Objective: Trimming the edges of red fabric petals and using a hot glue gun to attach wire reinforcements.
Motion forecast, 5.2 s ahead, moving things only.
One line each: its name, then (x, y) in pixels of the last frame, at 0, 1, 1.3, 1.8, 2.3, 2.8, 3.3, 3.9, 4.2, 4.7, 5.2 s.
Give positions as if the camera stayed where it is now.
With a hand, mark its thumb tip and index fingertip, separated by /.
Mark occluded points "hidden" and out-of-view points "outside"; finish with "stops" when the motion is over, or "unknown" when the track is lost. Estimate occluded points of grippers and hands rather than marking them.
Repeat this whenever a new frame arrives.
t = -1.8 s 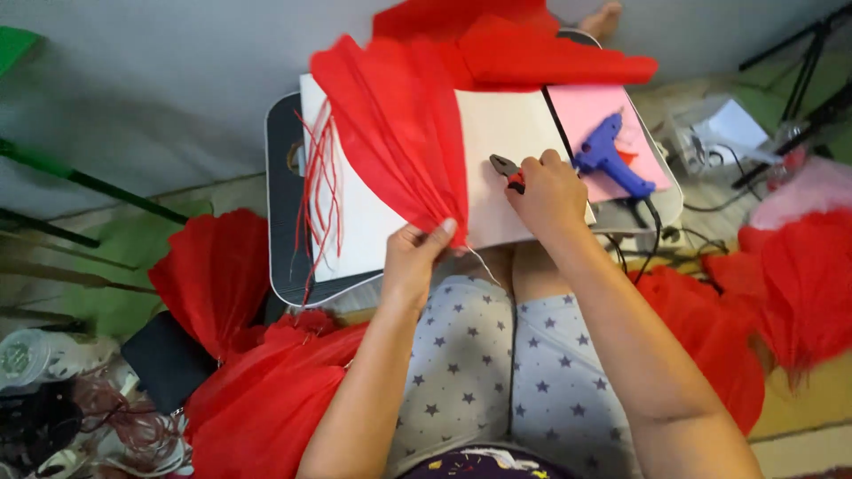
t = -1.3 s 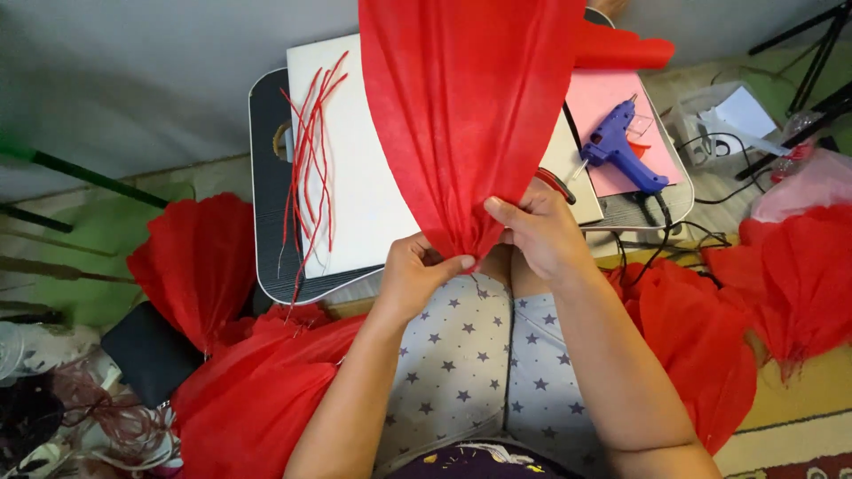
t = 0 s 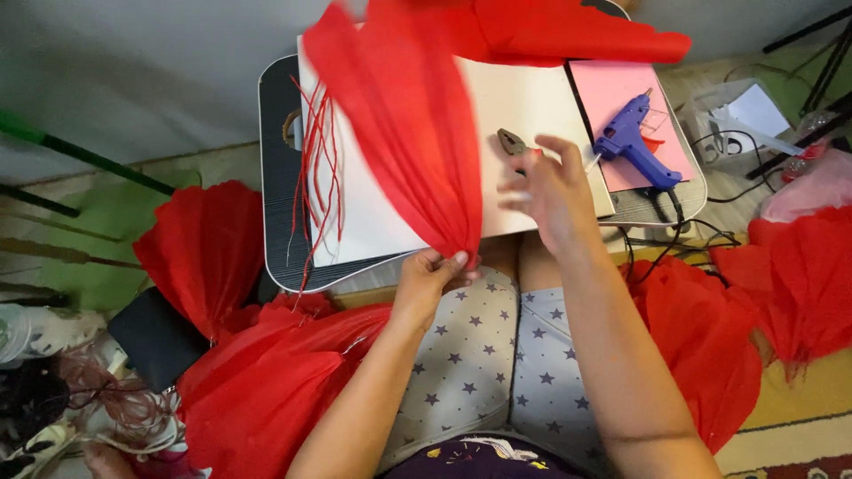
gathered red fabric petal: (406, 120) (414, 133) (456, 140) (461, 138) (459, 139) (459, 135) (403, 138) (225, 388) (273, 401) (261, 393) (263, 377)
left hand: (467, 257)/(467, 254) (423, 228)/(431, 207) (453, 230)/(450, 199) (478, 245)/(489, 226) (503, 253)/(511, 209) (503, 244)/(509, 208) (437, 244)/(407, 201) (286, 412)/(265, 375) (308, 425)/(339, 416) (366, 348)/(366, 344) (367, 345)/(368, 343)
right hand: (532, 152)/(541, 138) (521, 268)/(514, 264) (521, 263)/(515, 257) (515, 241)/(521, 242) (514, 258)/(506, 255) (502, 271)/(507, 261) (484, 313)/(488, 304) (400, 328)/(393, 328) (372, 341)/(367, 340) (381, 337)/(381, 343) (379, 334)/(384, 332)

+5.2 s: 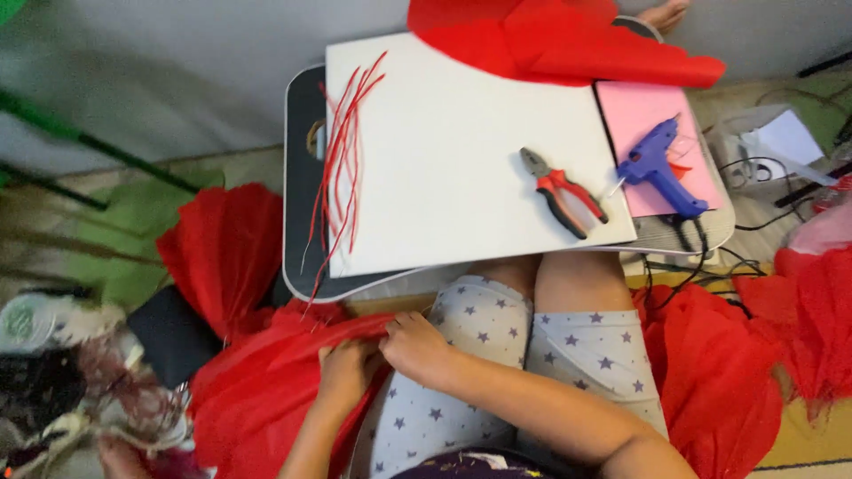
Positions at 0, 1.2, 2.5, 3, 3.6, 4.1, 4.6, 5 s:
gathered red fabric petal: (273, 383) (241, 396) stops
red and black pliers: (556, 188) (553, 183) (573, 173) stops
flat red fabric petal: (606, 53) (606, 53) hidden hidden (740, 415) (547, 355) (464, 276) (471, 186)
left hand: (377, 357)/(378, 355) (501, 238)/(506, 225) (531, 131)/(516, 93) (513, 134)/(512, 133) (489, 393)/(490, 385) (473, 304)/(471, 302) (409, 242)/(396, 213) (412, 243)/(384, 194)
right hand: (390, 349)/(395, 347) (535, 203)/(551, 186) unknown

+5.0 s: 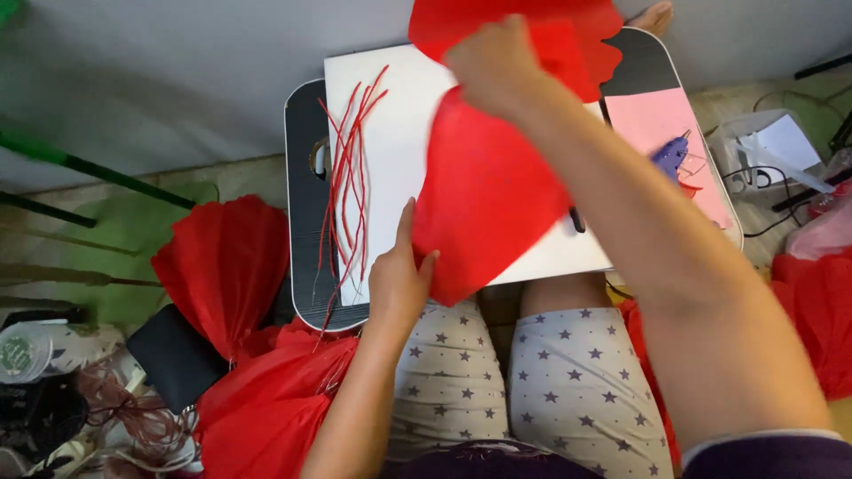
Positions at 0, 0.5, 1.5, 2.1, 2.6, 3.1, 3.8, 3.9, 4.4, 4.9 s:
flat red fabric petal: (490, 193) (491, 182) (453, 189) (467, 180) stops
red wrapped wire: hidden hidden hidden (338, 221) (338, 221) (331, 251) (408, 250) (422, 260) (500, 236) (503, 230)
left hand: (434, 257)/(402, 207) (466, 295)/(453, 248) (398, 266)/(379, 240) (299, 259)/(295, 244) (299, 310)/(307, 322) (334, 356)/(343, 347) (394, 344)/(396, 329) (423, 320)/(417, 290) (502, 265)/(498, 267) (495, 253)/(494, 249)
right hand: (477, 82)/(471, 82) (449, 238)/(459, 184) (449, 170)/(460, 147) (371, 225)/(386, 228) (408, 328)/(414, 331) (395, 352)/(395, 355) (434, 339)/(430, 341) (451, 339)/(447, 341) (507, 327)/(503, 324) (532, 297)/(513, 301)

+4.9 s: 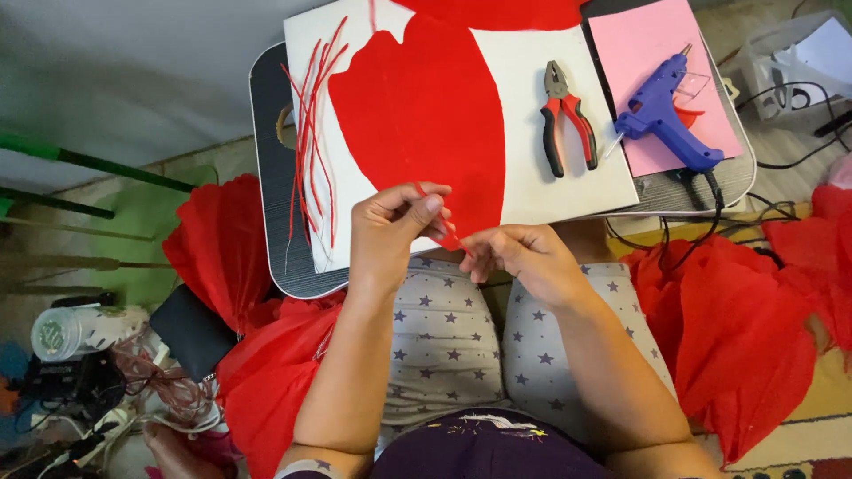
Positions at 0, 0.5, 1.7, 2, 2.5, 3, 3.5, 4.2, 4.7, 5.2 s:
red wrapped wire: (413, 166) (405, 164) (404, 163) (400, 166) (401, 180) (392, 206) (383, 228) (408, 204) (392, 210) (386, 214)
left hand: (439, 197)/(442, 193) (438, 200)/(440, 192) (460, 238)/(460, 198) (456, 234)/(453, 194) (434, 212)/(443, 202) (368, 181)/(388, 172) (356, 174)/(377, 172) (403, 167)/(409, 153) (356, 137)/(372, 151) (335, 115)/(353, 123)
right hand: (487, 242)/(470, 248) (466, 263)/(461, 278) (468, 257)/(456, 267) (465, 258)/(451, 270) (468, 248)/(446, 243) (457, 251)/(451, 267) (446, 265)/(442, 278) (442, 255)/(421, 253) (437, 261)/(421, 266) (452, 257)/(434, 262)

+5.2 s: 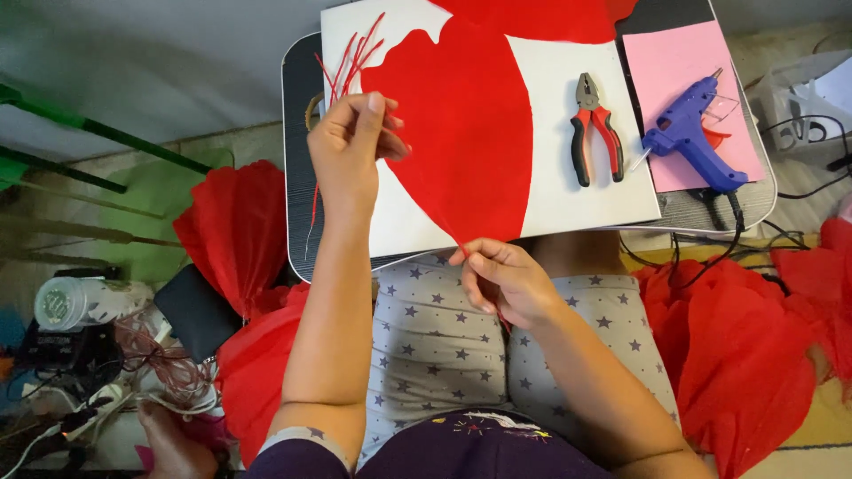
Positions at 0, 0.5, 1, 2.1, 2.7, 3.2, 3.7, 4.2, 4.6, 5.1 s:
red wrapped wire: (423, 200) (452, 205) (449, 195) (449, 183) (410, 174) (432, 169) (424, 172) (423, 171) (428, 162) (475, 149)
left hand: (378, 102)/(394, 112) (468, 236)/(464, 223) (468, 232)/(468, 214) (445, 198)/(451, 212) (453, 211)/(442, 194) (436, 178)/(441, 175) (414, 150)/(419, 146) (414, 134)/(419, 130) (368, 57)/(382, 40) (434, 95)/(414, 60)
right hand: (473, 253)/(454, 257) (478, 244)/(464, 265) (475, 248)/(463, 267) (473, 252)/(458, 262) (469, 261)/(456, 260) (467, 255)/(457, 253) (492, 241)/(461, 243) (469, 259)/(456, 265) (478, 256)/(465, 266) (509, 248)/(503, 252)

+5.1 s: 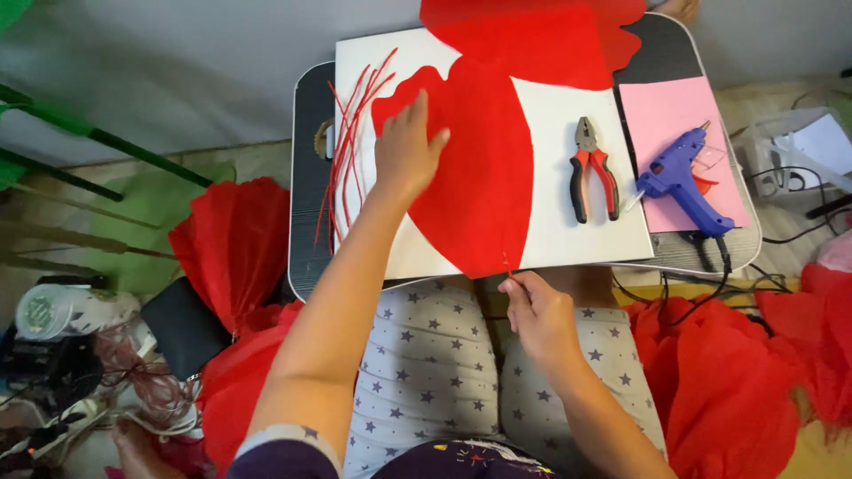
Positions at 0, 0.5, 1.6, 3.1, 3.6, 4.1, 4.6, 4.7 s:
red wrapped wire: (479, 189) (461, 191) stops
left hand: (442, 133)/(424, 99) (455, 163)/(446, 129) (465, 166)/(444, 134) (463, 169)/(442, 136) (462, 168)/(442, 136) (461, 171)/(440, 137) (467, 192)/(441, 135) (467, 192)/(441, 134)
right hand: (508, 287)/(502, 290) (496, 282)/(496, 288) (501, 285)/(497, 302) (506, 290)/(500, 308) stops

